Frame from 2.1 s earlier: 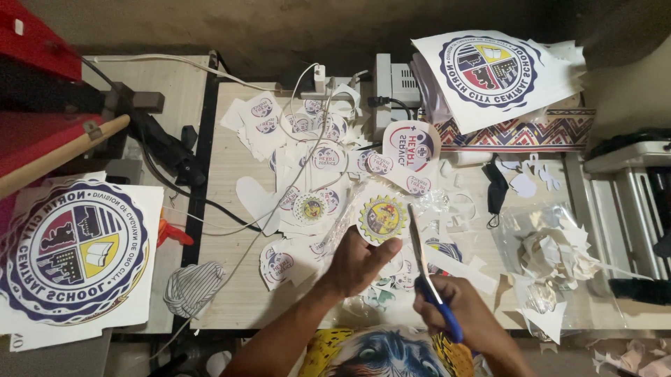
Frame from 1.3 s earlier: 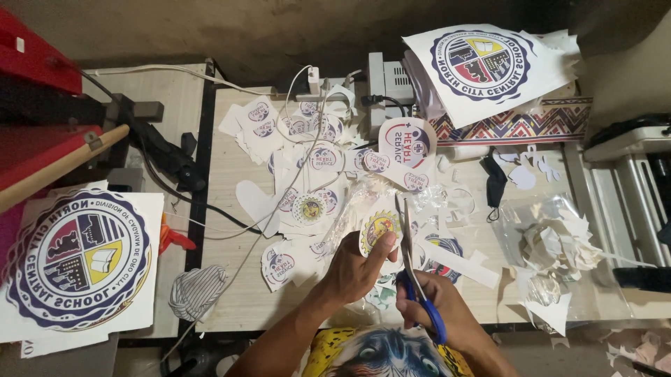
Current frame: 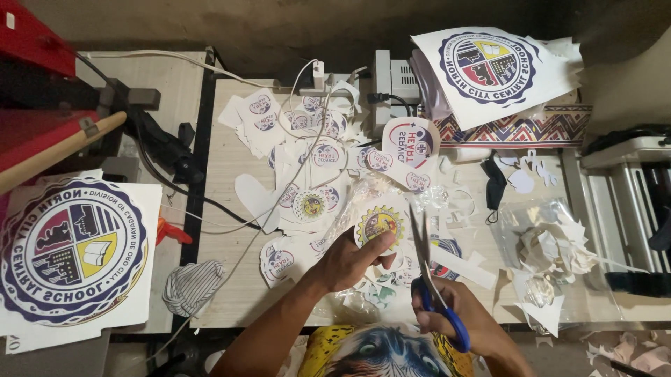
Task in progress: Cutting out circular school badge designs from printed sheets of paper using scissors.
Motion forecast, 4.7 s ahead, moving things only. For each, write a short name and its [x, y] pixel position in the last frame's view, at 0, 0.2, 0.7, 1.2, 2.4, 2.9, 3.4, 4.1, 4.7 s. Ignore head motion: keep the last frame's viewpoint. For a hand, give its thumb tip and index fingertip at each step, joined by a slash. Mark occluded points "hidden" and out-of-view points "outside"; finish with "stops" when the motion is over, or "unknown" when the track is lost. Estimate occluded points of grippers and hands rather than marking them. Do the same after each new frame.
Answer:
blue-handled scissors: [428, 280] [428, 281] [425, 278] [425, 277] [439, 279] [443, 283] [446, 285] [419, 282] [403, 269]
yellow gear-edged paper badge: [381, 228] [385, 239] [386, 244] [387, 245] [385, 246] [383, 246] [384, 249] [377, 229] [373, 227]
left hand: [389, 236]/[392, 251] [394, 247]/[393, 261] [396, 250]/[390, 269] [397, 254]/[392, 271] [390, 257]/[384, 273] [388, 258]/[377, 277] [386, 260]/[372, 279] [394, 248]/[389, 243] [381, 230]/[378, 235]
right hand: [417, 317]/[419, 308] [416, 317]/[418, 306] [417, 317]/[420, 308] [418, 314]/[420, 305] [443, 319]/[451, 315] [445, 317]/[456, 317] [447, 315]/[460, 321] [410, 313]/[414, 313] [391, 297]/[396, 298]

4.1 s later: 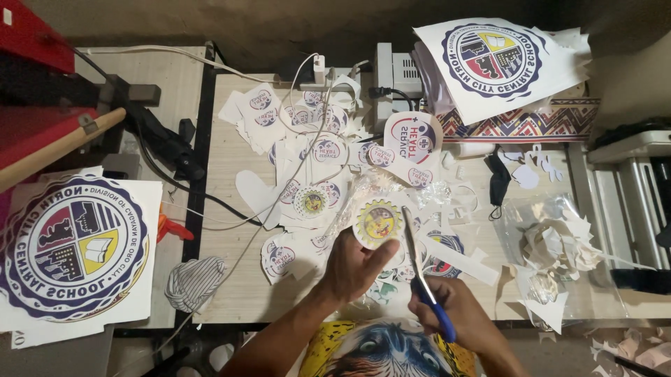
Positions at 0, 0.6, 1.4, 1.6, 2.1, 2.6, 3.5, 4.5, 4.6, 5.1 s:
blue-handled scissors: [420, 276] [405, 263] [411, 265] [414, 266] [415, 269] [419, 261] [432, 249] [438, 245] stops
yellow gear-edged paper badge: [379, 223] [374, 221] [376, 228] [377, 229] [378, 235] [372, 237] [308, 212] stops
left hand: [395, 243]/[391, 237] [382, 225]/[379, 229] [383, 232]/[382, 241] [383, 234]/[377, 241] [385, 239]/[383, 253] [382, 244]/[377, 256] [301, 218]/[299, 215] [390, 248]/[397, 239] [388, 251]/[391, 247] [382, 226]/[381, 227]
right hand: [411, 308]/[415, 307] [392, 291]/[397, 292] [405, 294]/[407, 292] [407, 293]/[410, 294] [411, 298]/[415, 299] [407, 294]/[404, 283] [424, 268]/[435, 267] [433, 263]/[439, 260] stops

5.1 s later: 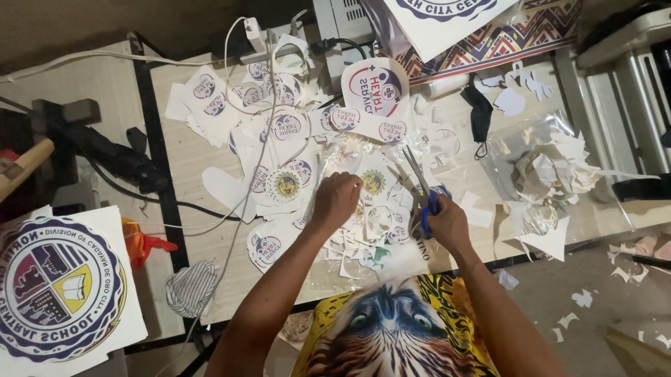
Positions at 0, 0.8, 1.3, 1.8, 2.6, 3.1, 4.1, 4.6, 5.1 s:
blue-handled scissors: [426, 191] [424, 190] [425, 190] [425, 192] [412, 194] [398, 196] [376, 232] [377, 232] [382, 233]
yellow gear-edged paper badge: hidden hidden hidden hidden [377, 221] [365, 229] [342, 202] stops
left hand: [361, 187]/[360, 188] [357, 204]/[362, 199] [363, 208]/[352, 198] [367, 211]/[359, 207] [366, 227]/[360, 229] [364, 227]/[381, 234] [348, 202]/[352, 202] [348, 202]/[352, 206] [349, 215]/[356, 200]
right hand: [424, 210]/[429, 205] [422, 211]/[428, 204] [422, 210]/[428, 204] [423, 211]/[428, 206] [397, 217]/[398, 209] [385, 223]/[387, 214] [366, 265]/[371, 257] [370, 264]/[373, 262] [376, 262]/[380, 260]

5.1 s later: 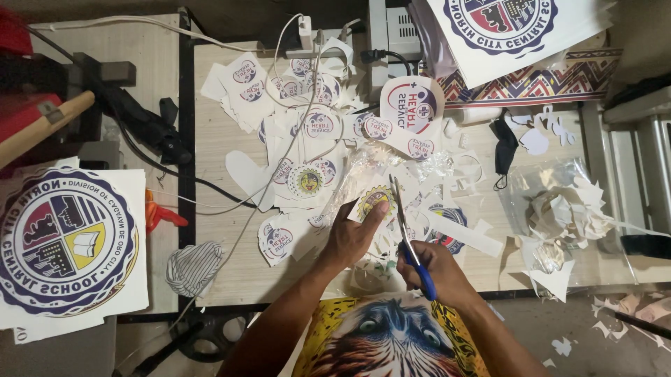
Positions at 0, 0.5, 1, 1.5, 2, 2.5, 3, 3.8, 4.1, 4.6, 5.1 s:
blue-handled scissors: [407, 241] [411, 242] [418, 244] [399, 240] [406, 232] [404, 232] [406, 232] [412, 232] [419, 234] [416, 236] [397, 237]
yellow gear-edged paper badge: [376, 205] [373, 204] [371, 205] [372, 183] [386, 196] [384, 193] [385, 197] [379, 195] [377, 197] [374, 188] [371, 187]
left hand: [379, 218]/[388, 204] [381, 208]/[382, 207] [381, 207]/[380, 198] [379, 191]/[386, 193] [388, 205]/[387, 199] [385, 200]/[388, 202] [387, 203]/[389, 207] [381, 201]/[382, 202] [376, 202]/[378, 204] [368, 202]/[363, 209] [375, 187]/[382, 196]
right hand: [397, 268]/[400, 267] [408, 269]/[412, 270] [420, 271]/[424, 273] [388, 265]/[391, 268] [390, 258]/[394, 259] [389, 260]/[393, 259] [396, 260]/[396, 260] [406, 259]/[412, 262] [416, 262]/[420, 263] [410, 264]/[414, 264] [386, 262]/[391, 265]

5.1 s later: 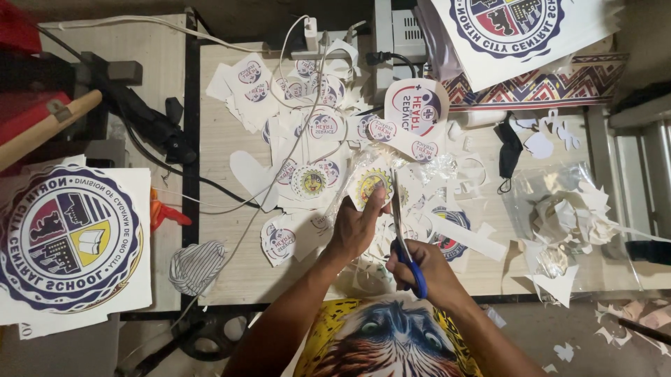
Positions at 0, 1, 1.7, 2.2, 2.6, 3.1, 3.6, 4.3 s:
blue-handled scissors: [399, 239] [410, 233] [421, 234] [427, 238] [404, 238] [407, 230] [407, 230] [412, 233]
left hand: [378, 190]/[385, 198] [383, 198]/[387, 209] [379, 202]/[381, 212] [376, 203]/[377, 213] [380, 189]/[385, 200] [386, 198]/[388, 214] stops
right hand: [388, 264]/[393, 267] [401, 260]/[407, 262] [420, 264]/[425, 265] [430, 267]/[434, 266] [392, 265]/[400, 268] [394, 258]/[400, 259] [393, 259]/[398, 258] [405, 261]/[408, 260]

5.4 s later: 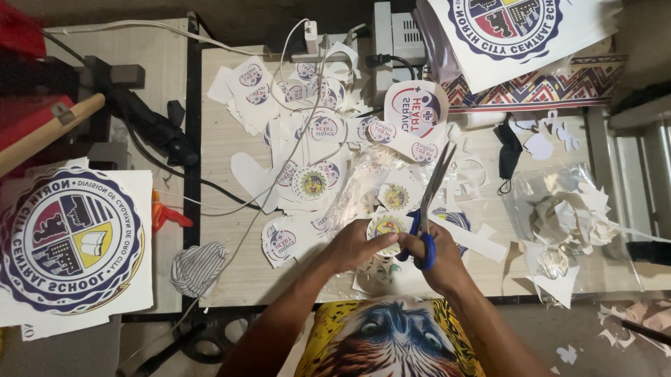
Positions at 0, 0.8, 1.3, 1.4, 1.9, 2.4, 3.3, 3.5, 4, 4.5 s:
blue-handled scissors: [424, 210] [399, 240] [400, 241] [400, 241] [408, 243] [417, 245] [427, 248] stops
yellow gear-edged paper badge: [388, 231] [373, 211] [373, 211] [373, 211] [370, 211] [367, 214] [364, 219] stops
left hand: [400, 243]/[389, 236] [382, 210]/[379, 208] [382, 209]/[378, 207] [382, 208]/[379, 207] [380, 210]/[378, 209] [376, 215]/[375, 217] [370, 224]/[364, 218] [372, 225]/[369, 218] [373, 228]/[361, 224] [371, 232]/[355, 227]
right hand: [397, 237]/[406, 245] [387, 271]/[391, 267] [389, 271]/[394, 271] [390, 271]/[394, 271] [402, 271]/[409, 274] [422, 279]/[425, 275] [436, 280]/[437, 274] [430, 281]/[440, 278] [430, 280]/[437, 277] [440, 279]/[441, 278]

